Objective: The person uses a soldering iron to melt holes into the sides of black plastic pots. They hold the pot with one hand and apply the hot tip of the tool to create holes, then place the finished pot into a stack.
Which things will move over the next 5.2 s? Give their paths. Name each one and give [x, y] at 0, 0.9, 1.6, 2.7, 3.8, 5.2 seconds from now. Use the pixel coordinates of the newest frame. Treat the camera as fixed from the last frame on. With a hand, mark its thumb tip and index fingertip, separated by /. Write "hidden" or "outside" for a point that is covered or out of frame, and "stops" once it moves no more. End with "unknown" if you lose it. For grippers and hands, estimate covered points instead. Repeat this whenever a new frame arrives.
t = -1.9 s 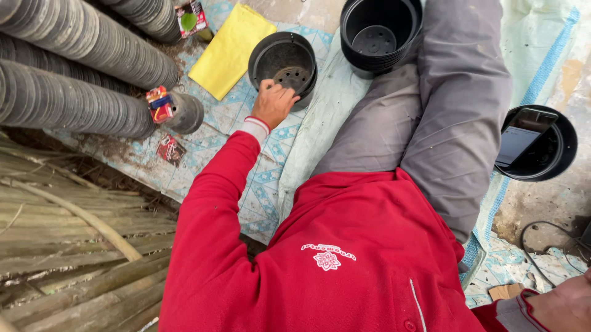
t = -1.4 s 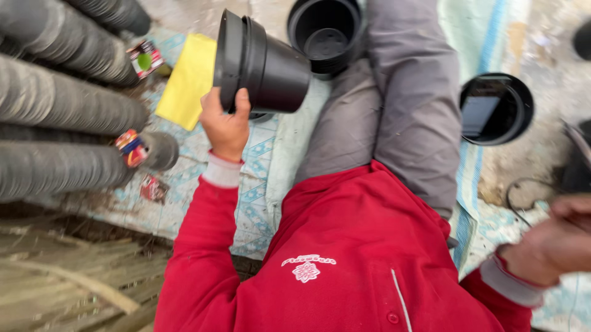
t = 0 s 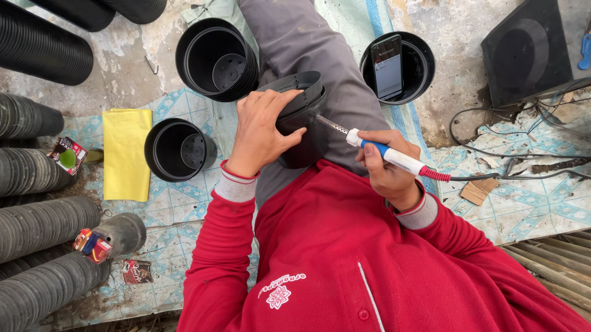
white and blue soldering iron: [380, 151] [372, 148] [404, 138] [389, 150] [360, 156] [379, 90]
worn grey plastic pot: [292, 100] [287, 102] [284, 100] [284, 99] [281, 104] [318, 121]
black plastic pot: [299, 133] [296, 137] [297, 135] [295, 133] [292, 138] [318, 167]
left hand: [301, 132]/[299, 92] [297, 138]/[294, 102] [282, 147]/[273, 109] [296, 138]/[285, 99] [295, 143]/[285, 106] [307, 178]/[297, 125]
right hand: [369, 141]/[363, 135] [352, 138]/[350, 133] [392, 128]/[389, 114] [381, 142]/[376, 135] [346, 147]/[346, 141] [380, 81]/[373, 71]

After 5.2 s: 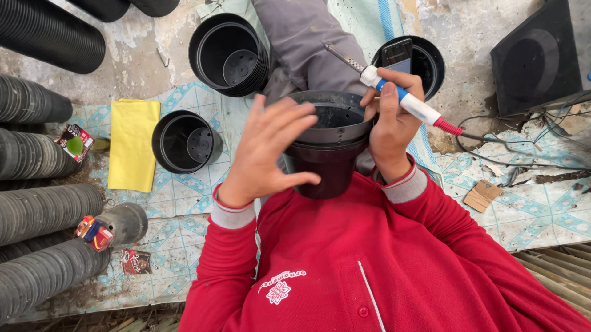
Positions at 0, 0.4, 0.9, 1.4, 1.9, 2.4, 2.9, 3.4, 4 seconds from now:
white and blue soldering iron: [390, 90] [397, 154] [379, 154] [376, 154] [363, 160] [365, 156] [444, 164] [549, 126] outside
worn grey plastic pot: [327, 118] [294, 96] [294, 96] [294, 97] [290, 98] [291, 101] [238, 102] [148, 67] [175, 42]
black plastic pot: [325, 164] [306, 132] [303, 130] [303, 131] [301, 133] [303, 136] [264, 124] [186, 55] [217, 57]
left hand: [313, 175]/[306, 121] [308, 136]/[300, 98] [303, 134]/[293, 98] [304, 135]/[294, 99] [301, 138]/[291, 105] [303, 141]/[297, 107] [249, 136]/[213, 111] [173, 91]/[138, 83] [202, 83]/[196, 69]
right hand: [390, 82]/[384, 72] [391, 146]/[388, 136] [373, 148]/[367, 141] [370, 146]/[365, 140] [352, 151]/[350, 143] [354, 148]/[352, 143] [440, 157]/[437, 143] [574, 141]/[525, 144] outside

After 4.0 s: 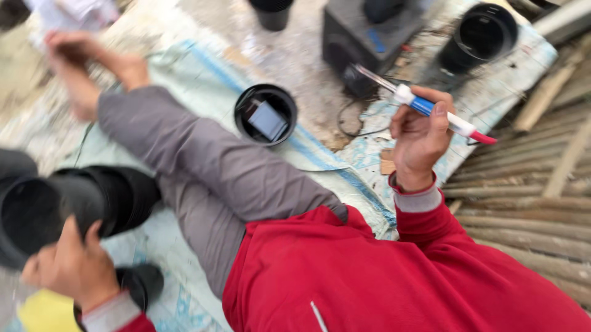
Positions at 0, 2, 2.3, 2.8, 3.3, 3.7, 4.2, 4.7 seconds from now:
worn grey plastic pot: [42, 219] [332, 152] [364, 168] [374, 118] [370, 120] [373, 127] [382, 132] [376, 141]
black plastic pot: [134, 288] [134, 288] [134, 288] [113, 294] [118, 288] [134, 280] [147, 271] [126, 272]
left hand: [98, 234]/[82, 227] [330, 208]/[332, 193] [317, 224]/[313, 197] [149, 272]/[140, 273] [106, 305]/[105, 302] [176, 271]/[168, 271] [183, 262]/[178, 262] [163, 268]/[156, 269]
right hand: [443, 106]/[419, 95] [465, 103]/[441, 95] [425, 85]/[405, 82] [417, 88]/[400, 89] [396, 85]/[383, 88] [427, 88]/[414, 92] [437, 87]/[427, 96] [431, 85]/[418, 84]

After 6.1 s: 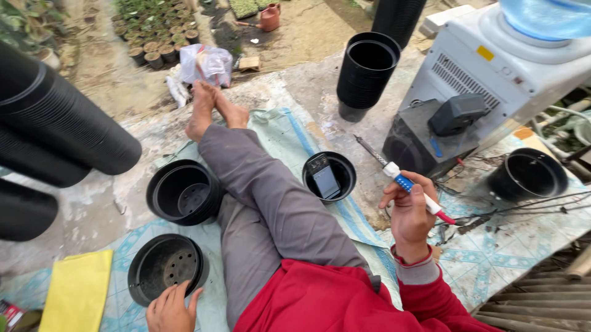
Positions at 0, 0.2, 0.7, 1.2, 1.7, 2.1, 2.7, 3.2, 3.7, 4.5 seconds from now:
white and blue soldering iron: [404, 183] [412, 184] [412, 189] [412, 194] [368, 205] [362, 231] [349, 237] [332, 240] [328, 246] [319, 252]
worn grey plastic pot: [166, 269] [168, 271] [139, 271] [124, 272] [257, 230] [253, 216] [243, 213] [242, 213] [242, 215] [240, 218]
black plastic pot: [177, 273] [177, 275] [162, 265] [166, 254] [274, 249] [263, 240] [260, 234] [259, 233] [258, 236] [262, 238]
left hand: [198, 284]/[187, 278] [199, 279]/[189, 274] [171, 275]/[159, 279] [139, 303]/[129, 303] [277, 261]/[241, 237] [261, 248]/[250, 213] [263, 241]/[252, 211] [263, 240]/[252, 210] [263, 245]/[253, 215] [261, 251]/[252, 223]
right hand: [420, 186]/[406, 175] [428, 187]/[414, 174] [453, 196]/[429, 191] [433, 208]/[411, 187] [382, 213]/[367, 193] [366, 229]/[358, 223] [353, 234]/[341, 230] [335, 235]/[326, 234] [323, 240]/[319, 239] [310, 246]/[307, 243]

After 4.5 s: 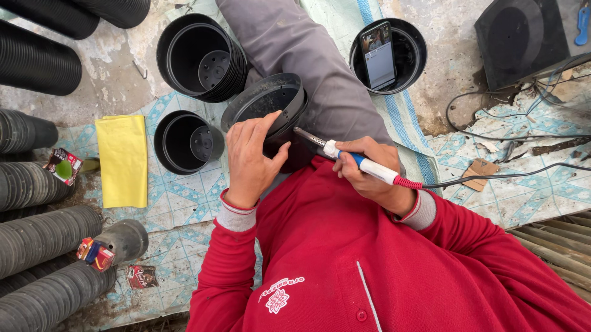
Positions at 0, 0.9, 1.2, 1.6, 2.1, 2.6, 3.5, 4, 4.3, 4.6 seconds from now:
white and blue soldering iron: [351, 158] [377, 71] [355, 81] [382, 152] [352, 161] [352, 159] [348, 157] [343, 155] [344, 157] [411, 130]
worn grey plastic pot: [264, 105] [317, 132] [304, 127] [267, 100] [264, 102] [263, 103] [264, 106] stops
black plastic pot: [284, 138] [321, 183] [312, 172] [284, 137] stops
left hand: [286, 144]/[278, 113] [266, 183]/[240, 107] [310, 182]/[295, 128] [288, 136]/[264, 98] [290, 136]/[266, 100] [291, 137]/[268, 101] [291, 140]/[272, 105] [293, 142]/[273, 107] [295, 142]/[277, 106] [277, 149]/[251, 114]
right hand: [342, 150]/[340, 146] [395, 61]/[373, 60] [365, 75]/[357, 68] [377, 148]/[373, 137] [345, 155]/[342, 147] [345, 155]/[342, 146] [337, 151]/[336, 143] [331, 150]/[331, 143] [336, 153]/[335, 145] [410, 123]/[405, 110]

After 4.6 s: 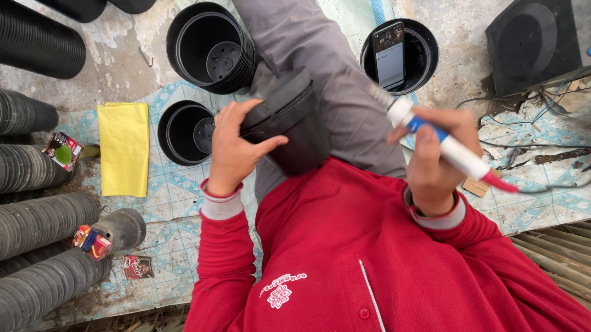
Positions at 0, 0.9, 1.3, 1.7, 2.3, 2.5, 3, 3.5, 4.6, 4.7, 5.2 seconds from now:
white and blue soldering iron: [425, 131] [379, 103] [394, 157] [377, 159] [373, 159] [373, 159] [363, 160] [355, 158] [522, 111] [527, 101] [590, 111]
worn grey plastic pot: [277, 101] [303, 125] [283, 100] [280, 98] [280, 100] [279, 100] [278, 101] [277, 103] [62, 133] [46, 151] [98, 29]
black plastic pot: [294, 136] [310, 167] [299, 139] [298, 138] [297, 138] [297, 138] [295, 139] [294, 140] [132, 130] [86, 110] [153, 20]
left hand: [284, 144]/[261, 107] [309, 170]/[294, 125] [301, 140]/[295, 100] [298, 137]/[292, 96] [298, 138]/[290, 97] [298, 139]/[290, 97] [294, 141]/[287, 101] [293, 144]/[286, 105] [102, 184]/[62, 167] [99, 169]/[53, 168] [161, 78]/[141, 71]
right hand: [424, 124]/[420, 110] [382, 107]/[376, 88] [393, 156]/[387, 142] [375, 155]/[368, 146] [371, 154]/[364, 146] [370, 154]/[365, 146] [355, 153]/[353, 145] [343, 151]/[345, 143] [563, 137]/[510, 142] [569, 132]/[517, 147] outside/[556, 151]

